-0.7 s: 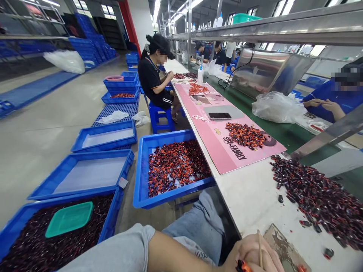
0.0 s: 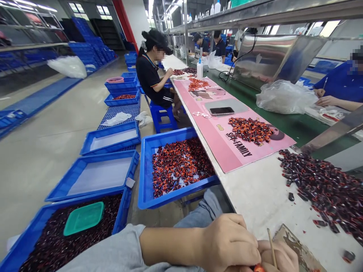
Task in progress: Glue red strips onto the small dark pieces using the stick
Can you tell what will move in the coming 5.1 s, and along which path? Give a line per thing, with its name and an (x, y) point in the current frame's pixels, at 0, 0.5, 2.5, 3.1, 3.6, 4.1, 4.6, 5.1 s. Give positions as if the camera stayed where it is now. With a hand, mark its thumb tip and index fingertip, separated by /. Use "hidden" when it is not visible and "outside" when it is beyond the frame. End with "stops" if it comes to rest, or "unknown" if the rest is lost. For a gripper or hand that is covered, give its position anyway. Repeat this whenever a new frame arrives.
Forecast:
wooden glue stick with purple band: hidden (267, 241) hidden outside outside outside outside outside
dark piece with red strip: (258, 268) (256, 264) (235, 133) hidden hidden hidden hidden hidden
small dark piece: hidden hidden hidden hidden hidden (280, 254) (278, 259) (274, 263)
left hand: outside/(244, 265) outside/(243, 269) (239, 137)/(233, 135) (290, 188)/(289, 182) (273, 194)/(283, 198) (289, 265)/(282, 243) outside/(278, 254) (287, 271)/(276, 262)

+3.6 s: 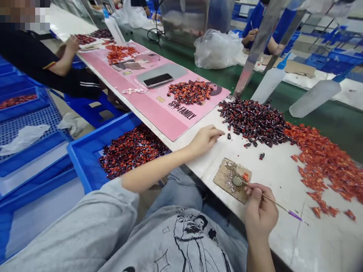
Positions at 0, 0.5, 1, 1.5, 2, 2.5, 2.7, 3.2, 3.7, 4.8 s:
wooden glue stick with purple band: (272, 202) (265, 197) (262, 199) (275, 204) (261, 204) (257, 208) (258, 221) (259, 205) (259, 208) hidden
small dark piece: hidden (211, 171) (211, 175) (209, 180) (213, 186) (210, 187) (210, 193) (212, 201) (213, 205) (205, 198)
left hand: (217, 136)/(225, 135) (213, 175)/(215, 164) (214, 181)/(214, 172) (214, 179)/(215, 178) (217, 183)/(218, 182) (214, 182)/(216, 182) (216, 190)/(215, 190) (217, 198)/(220, 195) (216, 202)/(222, 200) (210, 195)/(210, 195)
right hand: (256, 186)/(246, 188) (247, 184)/(239, 187) (246, 184)/(239, 187) (254, 186)/(245, 187) (235, 189)/(227, 189) (227, 193)/(219, 193) (224, 201)/(215, 204) (242, 198)/(230, 199) (242, 201)/(231, 201) outside

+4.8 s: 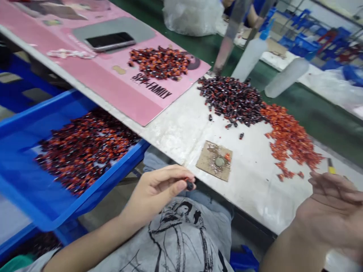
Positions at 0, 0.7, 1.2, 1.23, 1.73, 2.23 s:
wooden glue stick with purple band: hidden (281, 200) (247, 206) (246, 206) (243, 204) (230, 213)
small dark piece: (189, 185) (213, 191) (214, 198) (213, 197) (202, 201) (202, 191)
small red strip: hidden (260, 186) (227, 186) (226, 186) (219, 190) (206, 190)
left hand: (195, 182)/(196, 181) (219, 188)/(217, 188) (220, 195)/(221, 193) (220, 195)/(220, 193) (209, 197)/(212, 195) (203, 192)/(213, 183)
right hand: outside/(334, 188) (260, 184)/(259, 182) (228, 190)/(231, 192) (227, 191)/(230, 193) (222, 188)/(219, 185) (208, 192)/(205, 190)

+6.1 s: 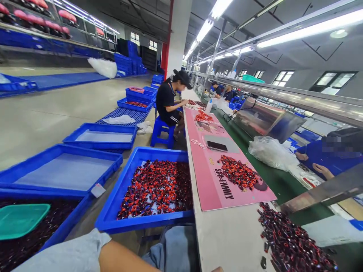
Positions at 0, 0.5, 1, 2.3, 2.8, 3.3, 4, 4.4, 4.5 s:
small dark piece: hidden hidden hidden hidden hidden hidden (234, 268) outside outside

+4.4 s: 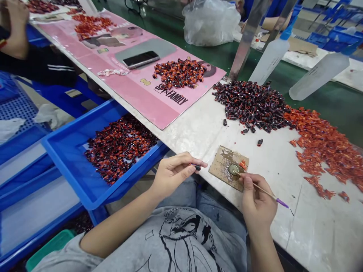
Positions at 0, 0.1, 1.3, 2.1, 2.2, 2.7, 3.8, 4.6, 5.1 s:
wooden glue stick with purple band: (261, 190) (259, 191) (277, 181) (272, 188) (272, 190) (278, 197) (281, 203) (315, 157) (289, 171)
small dark piece: (197, 167) (198, 172) (227, 171) (225, 172) (225, 174) (229, 192) (234, 199) (203, 188) (194, 178)
left hand: (198, 167)/(203, 163) (199, 170)/(203, 166) (232, 170)/(227, 165) (230, 173)/(225, 166) (230, 173)/(225, 167) (235, 192)/(231, 182) (241, 201)/(238, 188) (209, 188)/(203, 177) (195, 187)/(201, 169)
right hand: (247, 175)/(240, 177) (245, 177)/(238, 178) (268, 168)/(257, 176) (255, 175)/(245, 180) (256, 178)/(245, 181) (290, 191)/(265, 197) (280, 196)/(258, 198) (295, 146)/(301, 150) (256, 156)/(258, 159)

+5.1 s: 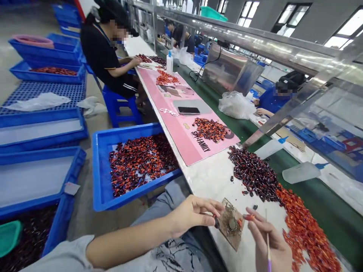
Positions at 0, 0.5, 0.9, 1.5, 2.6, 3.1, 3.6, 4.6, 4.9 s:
wooden glue stick with purple band: (268, 242) (245, 255) outside outside (269, 233) (267, 226) (246, 218) (274, 221) (269, 227)
small dark piece: (217, 222) (212, 247) outside outside (248, 216) (257, 220) (237, 216) (246, 215) (252, 223)
small red strip: (248, 218) (224, 237) (236, 267) outside (249, 215) (261, 222) (241, 218) (244, 212) (252, 221)
left hand: (220, 228)/(218, 217) (214, 250)/(217, 239) outside/(223, 263) outside (253, 212)/(236, 220) (261, 223)/(249, 219) (229, 218)/(232, 214) (250, 210)/(229, 212) (256, 218)/(239, 224)
right hand: (249, 221)/(249, 224) (224, 243)/(228, 252) (233, 270)/outside outside (251, 219)/(250, 215) (264, 224)/(248, 226) (242, 222)/(229, 217) (244, 218)/(253, 205) (252, 221)/(249, 215)

